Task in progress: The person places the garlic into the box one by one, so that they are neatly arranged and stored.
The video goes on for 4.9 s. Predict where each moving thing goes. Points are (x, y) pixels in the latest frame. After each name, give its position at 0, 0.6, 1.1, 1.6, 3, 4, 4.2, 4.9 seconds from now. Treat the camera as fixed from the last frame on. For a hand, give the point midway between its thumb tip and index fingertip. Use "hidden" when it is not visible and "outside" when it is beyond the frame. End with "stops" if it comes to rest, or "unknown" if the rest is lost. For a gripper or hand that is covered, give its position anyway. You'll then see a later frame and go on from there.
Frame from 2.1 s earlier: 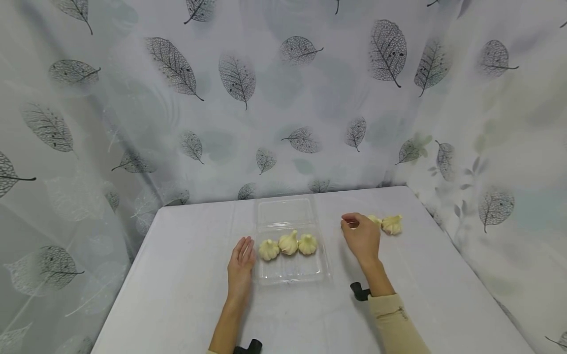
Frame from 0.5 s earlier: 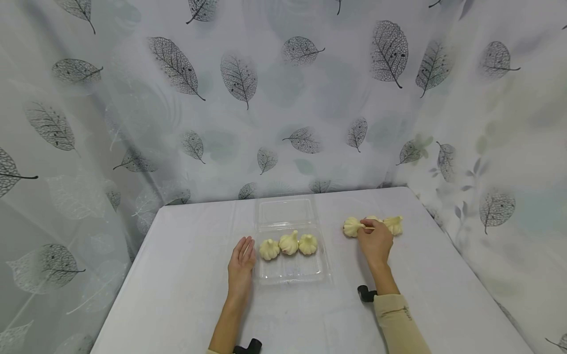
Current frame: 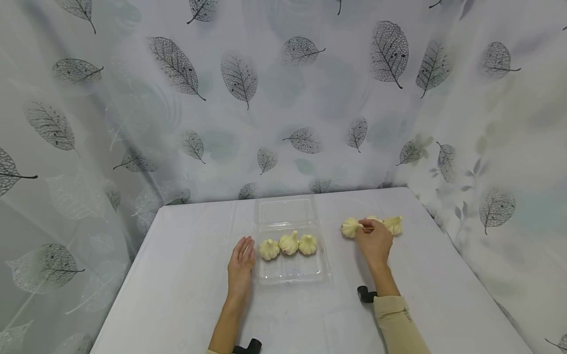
garlic bulb: (350, 228) (353, 224) (350, 219) (335, 222) (310, 240) (308, 256) (308, 259) (307, 264)
right hand: (363, 224) (367, 220) (365, 217) (349, 220) (322, 238) (318, 251) (317, 253) (315, 257)

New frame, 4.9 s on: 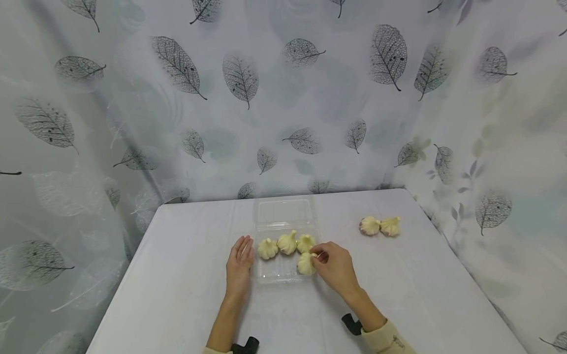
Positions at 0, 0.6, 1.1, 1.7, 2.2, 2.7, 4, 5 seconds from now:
garlic bulb: (369, 226) (369, 226) (369, 226) (369, 226) (368, 224) (367, 225) (356, 223) (339, 226)
right hand: (314, 256) (315, 254) (350, 224) (376, 220) (377, 221) (378, 222) (368, 218) (351, 221)

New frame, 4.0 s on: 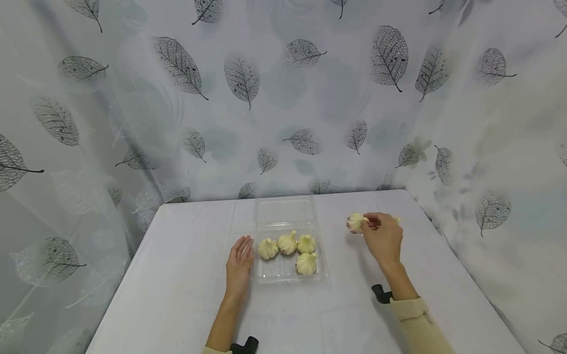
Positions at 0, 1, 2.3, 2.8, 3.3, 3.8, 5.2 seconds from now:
garlic bulb: (356, 223) (339, 226) (314, 235) (307, 238) (301, 243) (294, 250) (284, 262)
right hand: (368, 219) (351, 222) (324, 232) (316, 236) (309, 240) (302, 246) (289, 258)

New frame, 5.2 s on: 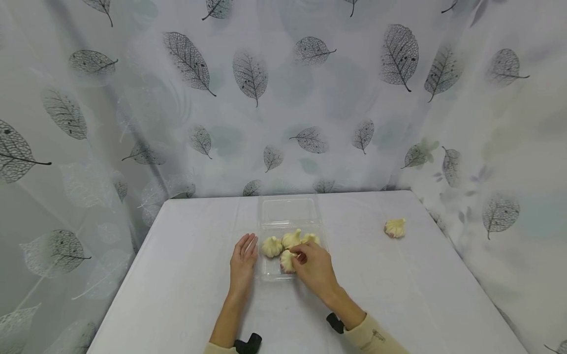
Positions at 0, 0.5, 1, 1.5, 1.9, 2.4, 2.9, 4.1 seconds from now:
right hand: (295, 256) (296, 257) (301, 255) (320, 242) (337, 236) (360, 223) (379, 217) (400, 218)

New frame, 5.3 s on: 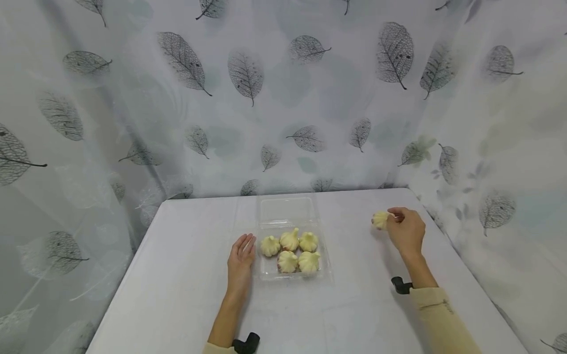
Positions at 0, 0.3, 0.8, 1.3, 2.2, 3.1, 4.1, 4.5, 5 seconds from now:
garlic bulb: (381, 220) (372, 220) (361, 219) (349, 221) (329, 224) (303, 232) (280, 244) (272, 251) (268, 257)
right hand: (394, 213) (385, 213) (374, 213) (362, 214) (341, 217) (313, 227) (289, 239) (282, 245) (276, 251)

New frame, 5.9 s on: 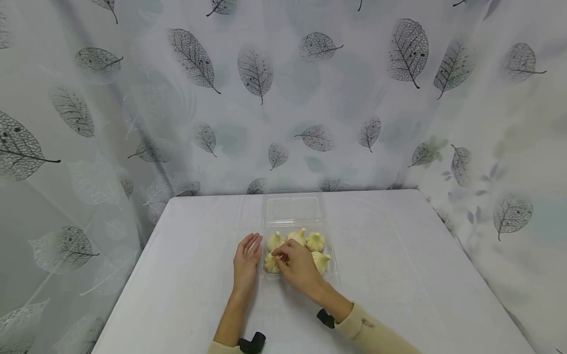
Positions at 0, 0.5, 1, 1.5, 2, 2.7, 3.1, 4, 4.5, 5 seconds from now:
left hand: (259, 241) (259, 241) (258, 239) (259, 227) (266, 222) stops
right hand: (277, 259) (277, 258) (296, 241) (328, 217) (333, 217) (332, 219) (331, 218) (331, 218) (331, 220) (334, 223)

